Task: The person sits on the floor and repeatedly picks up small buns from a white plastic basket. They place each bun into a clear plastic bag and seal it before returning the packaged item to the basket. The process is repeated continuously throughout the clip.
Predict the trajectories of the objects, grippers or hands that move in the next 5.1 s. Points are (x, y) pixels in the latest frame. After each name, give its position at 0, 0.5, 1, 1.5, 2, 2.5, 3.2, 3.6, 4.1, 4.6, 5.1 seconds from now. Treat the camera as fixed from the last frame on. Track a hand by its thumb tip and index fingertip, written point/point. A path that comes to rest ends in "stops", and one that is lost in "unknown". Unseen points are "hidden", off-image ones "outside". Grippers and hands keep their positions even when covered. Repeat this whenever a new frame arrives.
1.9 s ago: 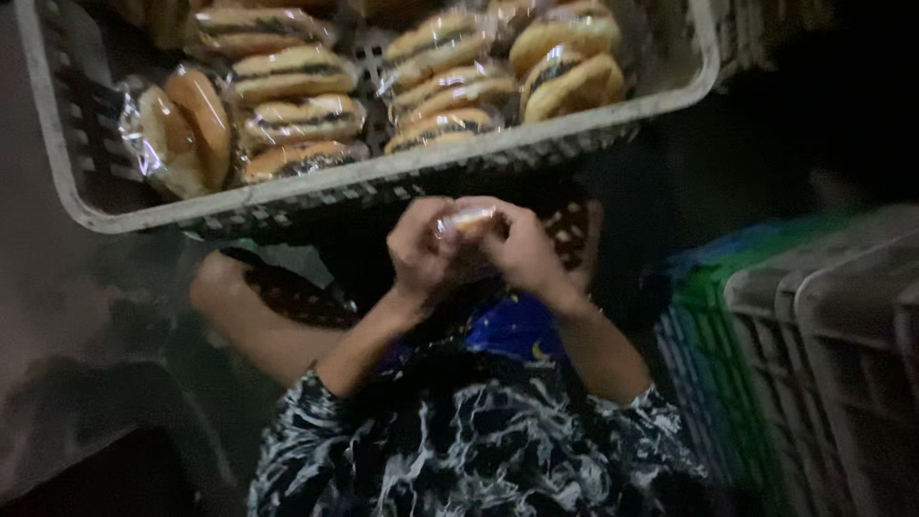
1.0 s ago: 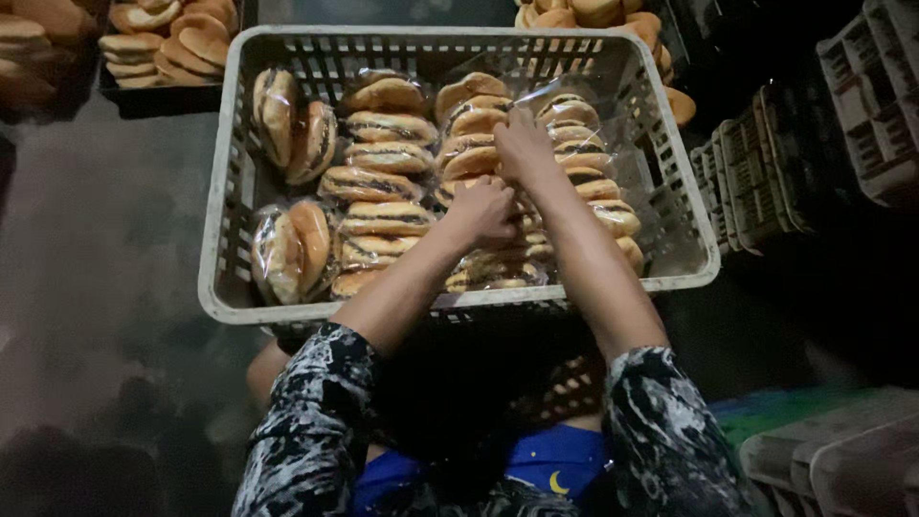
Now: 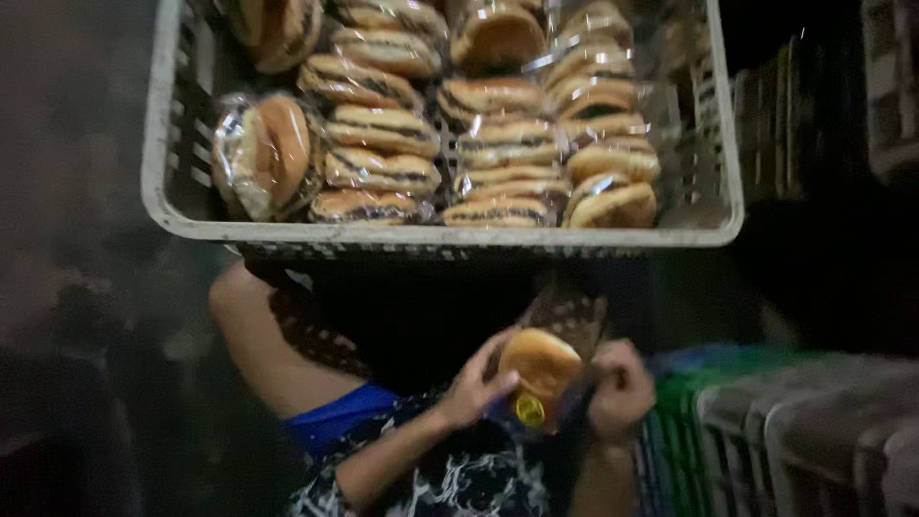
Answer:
filled bun in clear bag: (540, 363) (509, 383) (509, 407) (523, 403) (487, 393) (473, 363) (527, 369) (539, 257) (516, 49) (481, 48) (481, 48)
filled bun in clear bag: (497, 36) (497, 36) (497, 36) (497, 36) (497, 36) (497, 36) (497, 36) (497, 36) (497, 36) outside (556, 359)
left hand: (515, 375)/(514, 329) (509, 402)/(516, 359) (513, 385)/(510, 375) (515, 377)/(513, 354) (491, 390)/(489, 372) (474, 344)/(468, 342) (530, 381)/(525, 347) (529, 233)/(534, 211) (554, 101)/(554, 46) (623, 70)/outside (528, 389)/(527, 322)
right hand: (614, 365)/(606, 363) (535, 346)/(524, 348) (537, 400)/(533, 375) (534, 374)/(532, 359) (537, 381)/(548, 365) (588, 407)/(589, 411) (522, 329)/(524, 311) (553, 288)/(558, 256) outside (619, 49)/(636, 2) (619, 345)/(610, 344)

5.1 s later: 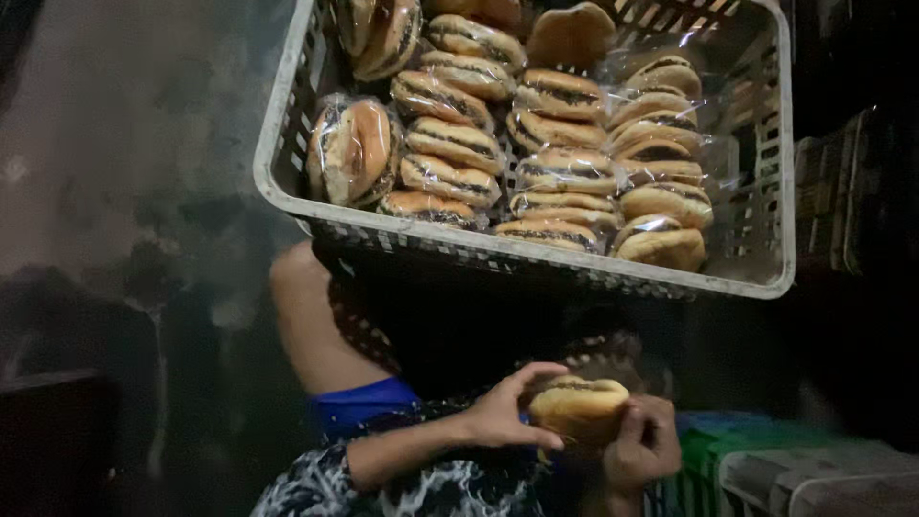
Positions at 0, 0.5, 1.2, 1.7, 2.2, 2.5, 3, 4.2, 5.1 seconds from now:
filled bun in clear bag: (579, 408) (534, 407) (546, 458) (503, 439) (530, 396) (519, 389) (521, 367) (580, 68) (572, 79)
filled bun in clear bag: (572, 36) hidden hidden hidden hidden hidden hidden hidden (549, 392)
left hand: (556, 426)/(562, 361) (541, 433)/(550, 378) (533, 406)/(538, 385) (512, 419)/(509, 421) (537, 397)/(527, 380) (509, 375)/(506, 369) (511, 364)/(507, 348) (663, 81)/(669, 44) (535, 424)/(556, 368)
right hand: (652, 404)/(642, 401) (571, 389)/(558, 382) (549, 394)/(558, 389) (525, 436)/(533, 414) (584, 412)/(591, 416) (604, 388)/(607, 396) (615, 422)/(609, 423) (659, 224)/(690, 210) (590, 393)/(590, 387)

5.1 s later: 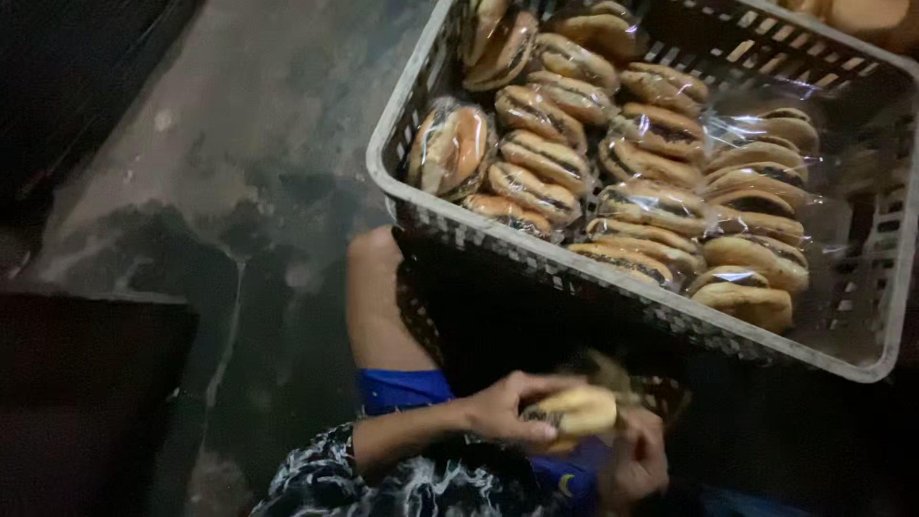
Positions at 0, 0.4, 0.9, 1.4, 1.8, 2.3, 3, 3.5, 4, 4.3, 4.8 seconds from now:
filled bun in clear bag: (572, 414) (544, 409) (542, 461) (554, 480) (541, 461) (551, 417) (594, 412) (594, 376) (721, 92) hidden hidden
filled bun in clear bag: (741, 299) (741, 299) (741, 299) (741, 299) (741, 299) (741, 299) (741, 299) (741, 299) (741, 299) (765, 317) (647, 406)
left hand: (551, 440)/(583, 389) (531, 413)/(551, 372) (545, 436)/(550, 430) (547, 436)/(551, 415) (522, 447)/(524, 442) (548, 415)/(543, 400) (573, 416)/(570, 403) (598, 365)/(592, 348) (785, 175)/(808, 167) (785, 324)/(796, 302) (607, 424)/(616, 354)
right hand: (615, 426)/(616, 418) (618, 446)/(602, 447) (575, 445)/(568, 434) (564, 437)/(569, 419) (530, 461)/(543, 440) (669, 443)/(687, 453) (615, 475)/(605, 466) (574, 381)/(583, 352) (636, 442)/(621, 413) (633, 438)/(623, 419) (660, 479)/(673, 435)

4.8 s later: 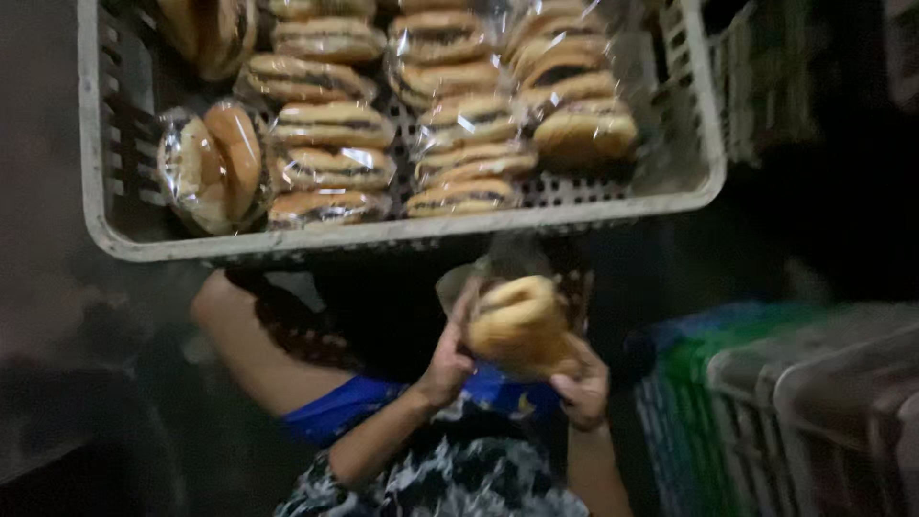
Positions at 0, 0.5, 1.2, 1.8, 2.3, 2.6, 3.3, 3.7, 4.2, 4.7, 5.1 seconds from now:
filled bun in clear bag: (517, 325) (461, 393) (438, 414) (445, 410) (468, 378) (447, 363) (474, 352) (510, 264) (595, 166) (567, 175) (536, 185)
filled bun in clear bag: (586, 134) (586, 134) (586, 134) (586, 134) (586, 134) (586, 134) (586, 134) (586, 134) (586, 134) (530, 242) (513, 355)
left hand: (482, 366)/(476, 288) (435, 410)/(445, 344) (444, 372)/(447, 360) (445, 399)/(438, 385) (469, 372)/(465, 362) (432, 343)/(433, 354) (460, 359)/(456, 340) (477, 240)/(472, 216) (637, 169)/(595, 165) (515, 300)/(509, 195) (453, 397)/(460, 326)
right hand: (566, 372)/(565, 326) (518, 406)/(516, 405) (457, 368)/(458, 343) (455, 388)/(450, 380) (584, 298)/(603, 304) (576, 334)/(587, 340) (482, 337)/(483, 307) (511, 297)/(515, 257) (606, 120)/(613, 61) (586, 298)/(604, 243) (541, 385)/(546, 380)

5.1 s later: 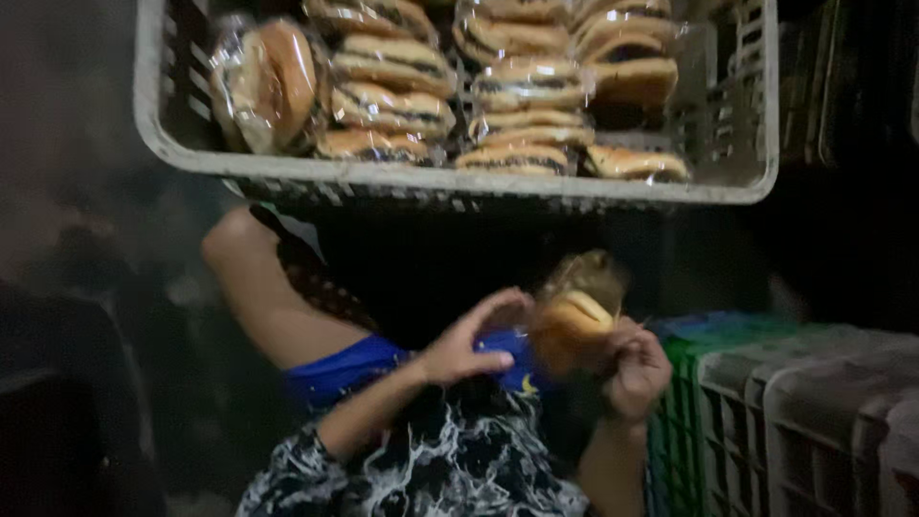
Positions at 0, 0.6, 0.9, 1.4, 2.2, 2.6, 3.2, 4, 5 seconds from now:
filled bun in clear bag: (574, 330) (524, 345) (512, 345) (529, 376) (485, 357) (475, 332) (534, 326) (717, 54) (643, 116)
filled bun in clear bag: (632, 79) hidden hidden hidden hidden hidden hidden hidden (559, 273)
left hand: (510, 365)/(517, 297) (527, 364)/(522, 293) (506, 341)/(507, 329) (508, 345)/(510, 335) (500, 355)/(492, 341) (468, 312)/(467, 306) (528, 341)/(524, 318) (725, 84)/(707, 53) (559, 322)/(556, 254)
right hand: (602, 363)/(605, 358) (566, 318)/(532, 322) (540, 338)/(541, 325) (529, 340)/(531, 326) (620, 284)/(630, 288) (598, 331)/(605, 337) (571, 385)/(572, 378) (802, 147)/(835, 127) (590, 298)/(594, 288)

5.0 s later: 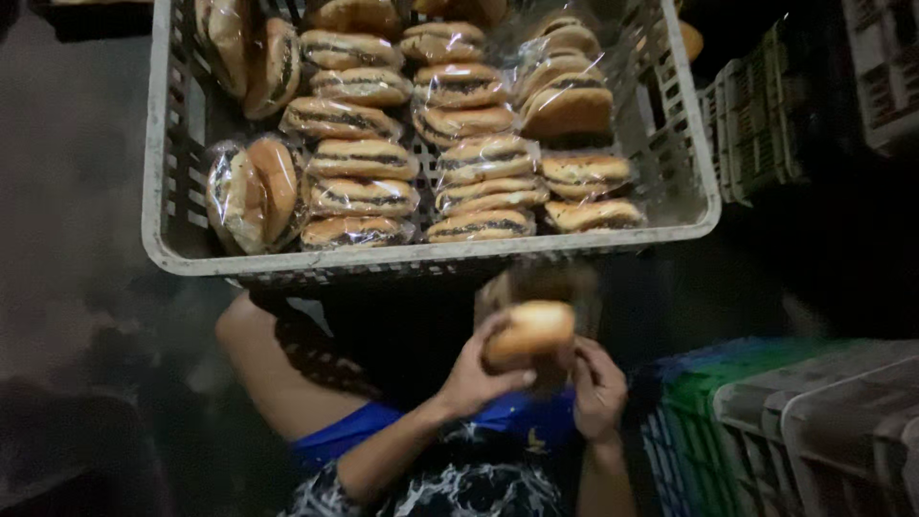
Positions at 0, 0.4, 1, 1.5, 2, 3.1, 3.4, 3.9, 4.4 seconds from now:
filled bun in clear bag: (530, 336) (485, 409) (484, 446) (488, 416) (470, 429) (471, 349) (520, 373) (540, 307) (613, 141)
left hand: (532, 386)/(523, 318) (461, 425)/(475, 359) (489, 397)/(490, 395) (479, 409)/(477, 388) (471, 422)/(468, 408) (452, 335)/(459, 332) (502, 364)/(503, 355) (516, 280)/(519, 278) (599, 203)/(608, 125)
right hand: (561, 358)/(565, 348) (535, 406)/(522, 399) (506, 397)/(505, 377) (500, 402)/(494, 392) (571, 370)/(582, 368) (586, 391)/(588, 389) (546, 372)/(540, 364) (533, 322)/(531, 292) (618, 80)/(624, 68)

